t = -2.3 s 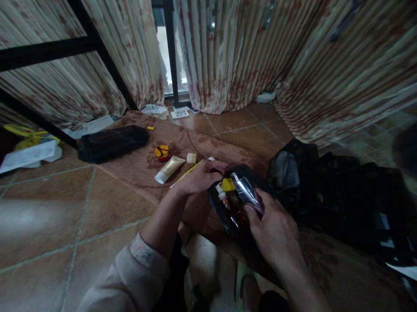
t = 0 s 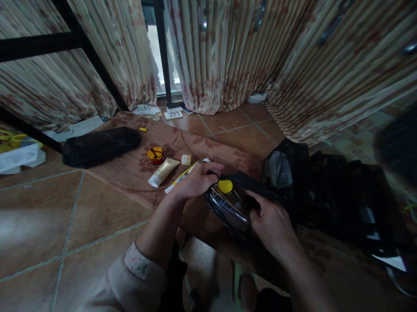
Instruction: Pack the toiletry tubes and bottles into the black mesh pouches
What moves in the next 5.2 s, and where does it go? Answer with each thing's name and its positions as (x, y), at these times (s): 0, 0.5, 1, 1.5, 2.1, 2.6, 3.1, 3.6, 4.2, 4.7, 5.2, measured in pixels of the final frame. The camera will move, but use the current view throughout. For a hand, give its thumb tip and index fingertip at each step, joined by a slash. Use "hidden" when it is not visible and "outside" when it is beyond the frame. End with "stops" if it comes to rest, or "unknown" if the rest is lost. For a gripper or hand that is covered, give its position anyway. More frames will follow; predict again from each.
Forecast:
black mesh pouch with toiletries: (237, 206) (238, 204) (238, 206) (243, 208) (247, 208) (240, 210) (242, 203) (243, 207) (237, 203) (237, 205) (242, 211)
shiny silver tube: (229, 211) (226, 206) (230, 202) (248, 214) (250, 216) (247, 215) (243, 210) (237, 210) (236, 212) (234, 215) (237, 218)
left hand: (220, 179)/(228, 173) (224, 172)/(226, 169) (221, 161)/(225, 168) (221, 156)/(224, 166) (228, 167)/(227, 166) (219, 178)/(223, 174) (218, 170)/(219, 167) (218, 168)/(218, 167) (202, 176)/(210, 172) (204, 186)/(209, 187) (203, 177)/(213, 166)
right hand: (255, 209)/(246, 191) (230, 220)/(225, 198) (242, 205)/(243, 192) (286, 198)/(287, 191) (264, 216)/(268, 194) (279, 196)/(276, 185) (271, 226)/(280, 203) (260, 235)/(279, 207) (273, 223)/(266, 210) (277, 210)/(274, 221) (268, 228)/(275, 203)

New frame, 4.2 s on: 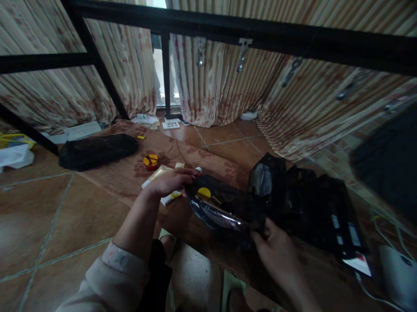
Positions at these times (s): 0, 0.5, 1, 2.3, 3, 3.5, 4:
black mesh pouch with toiletries: (223, 208) (223, 210) (225, 213) (222, 208) (217, 206) (213, 198) (237, 168)
left hand: (193, 182)/(200, 179) (194, 191)/(198, 192) (193, 183)/(203, 173) (214, 192)/(210, 190) (214, 188)/(217, 180) (206, 170)/(202, 164) (213, 189)/(215, 175)
right hand: (254, 227)/(249, 216) (257, 214)/(256, 225) (245, 228)/(253, 206) (240, 208)/(244, 197) (230, 209)/(232, 202) (234, 201)/(231, 202) (250, 175)/(247, 174)

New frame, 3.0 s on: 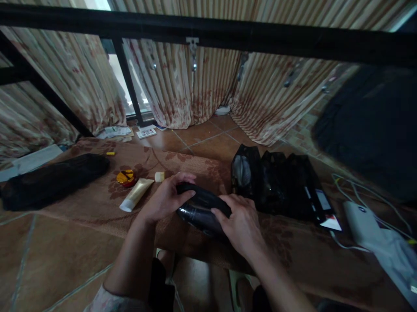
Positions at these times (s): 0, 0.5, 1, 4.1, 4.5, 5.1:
black mesh pouch with toiletries: (202, 210) (195, 203) (214, 168) (220, 172) stops
left hand: (195, 192)/(196, 183) (183, 176)/(180, 171) (196, 193)/(197, 178) (204, 190)/(202, 172) (194, 182)/(189, 168) (130, 175)/(121, 168)
right hand: (215, 209)/(216, 202) (217, 200)/(215, 201) (227, 171)/(225, 170) (227, 208)/(222, 210) (221, 210)/(217, 212) (209, 218)/(206, 218)

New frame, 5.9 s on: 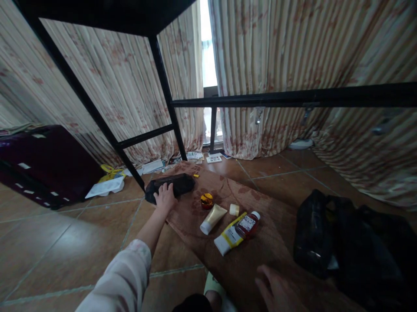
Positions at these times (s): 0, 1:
empty black mesh pouch: (170, 187) outside
left hand: (173, 198)/(173, 185) outside
right hand: (264, 279)/(255, 275) outside

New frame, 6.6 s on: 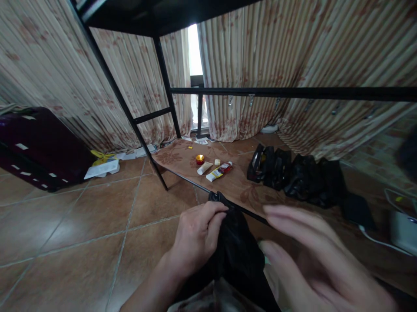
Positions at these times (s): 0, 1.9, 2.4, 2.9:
empty black mesh pouch: (235, 247) (252, 241) (250, 242) (239, 234)
left hand: (222, 215)/(230, 213) (194, 210)/(208, 208) (198, 213)/(214, 210) (201, 209)/(202, 210)

